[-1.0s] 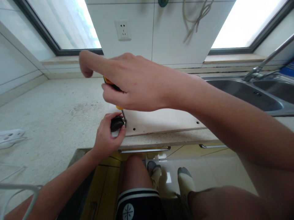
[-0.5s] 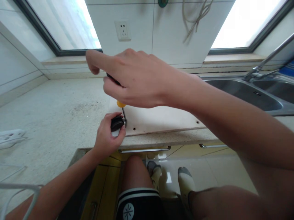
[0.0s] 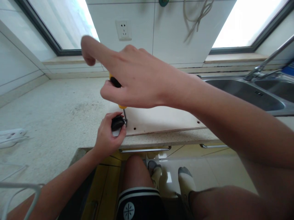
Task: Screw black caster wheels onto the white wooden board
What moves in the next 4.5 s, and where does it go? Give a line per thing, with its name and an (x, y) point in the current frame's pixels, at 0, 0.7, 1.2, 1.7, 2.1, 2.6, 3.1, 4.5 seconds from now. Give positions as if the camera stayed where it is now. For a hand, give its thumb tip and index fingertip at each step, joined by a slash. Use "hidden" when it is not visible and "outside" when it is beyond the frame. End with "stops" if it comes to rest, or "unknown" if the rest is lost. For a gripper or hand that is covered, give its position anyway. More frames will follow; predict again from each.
yellow and black screwdriver: (118, 89) (118, 86) (114, 89) (118, 87) (120, 101) (117, 94) (117, 97) (116, 97)
left hand: (123, 125)/(122, 114) (123, 125)/(122, 114) (123, 125)/(121, 114) (123, 125)/(121, 114) (122, 125)/(121, 113) (118, 123)/(115, 113) (118, 123)/(116, 113) (116, 122)/(113, 109)
right hand: (109, 80)/(96, 71) (106, 83)/(99, 74) (109, 84)/(100, 75) (106, 85)/(103, 77) (113, 81)/(94, 67) (118, 91)/(92, 74) (118, 93)/(95, 75) (97, 92)/(102, 85)

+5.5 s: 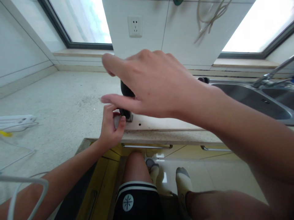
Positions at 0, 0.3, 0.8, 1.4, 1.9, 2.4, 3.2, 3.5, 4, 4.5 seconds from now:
yellow and black screwdriver: (127, 92) (129, 89) (127, 87) (127, 92) (130, 93) (131, 97) (164, 67) (172, 80) (161, 97) (138, 94)
small metal screw: hidden hidden hidden hidden hidden (135, 121) (128, 113) (85, 104) (78, 100) (57, 110)
left hand: (124, 116)/(122, 106) (124, 117)/(123, 105) (125, 120)/(124, 111) (131, 121)/(126, 127) (132, 122)/(126, 126) (130, 122)/(126, 127) (123, 112)/(120, 112) (88, 97)/(82, 103) (81, 95)/(80, 102) (122, 113)/(125, 107)
right hand: (107, 92)/(110, 76) (115, 81)/(115, 74) (118, 89)/(111, 81) (117, 90)/(105, 76) (126, 94)/(106, 77) (117, 95)/(118, 83) (167, 60)/(162, 38) (182, 70)/(183, 54) (164, 96)/(158, 83) (139, 92)/(134, 86)

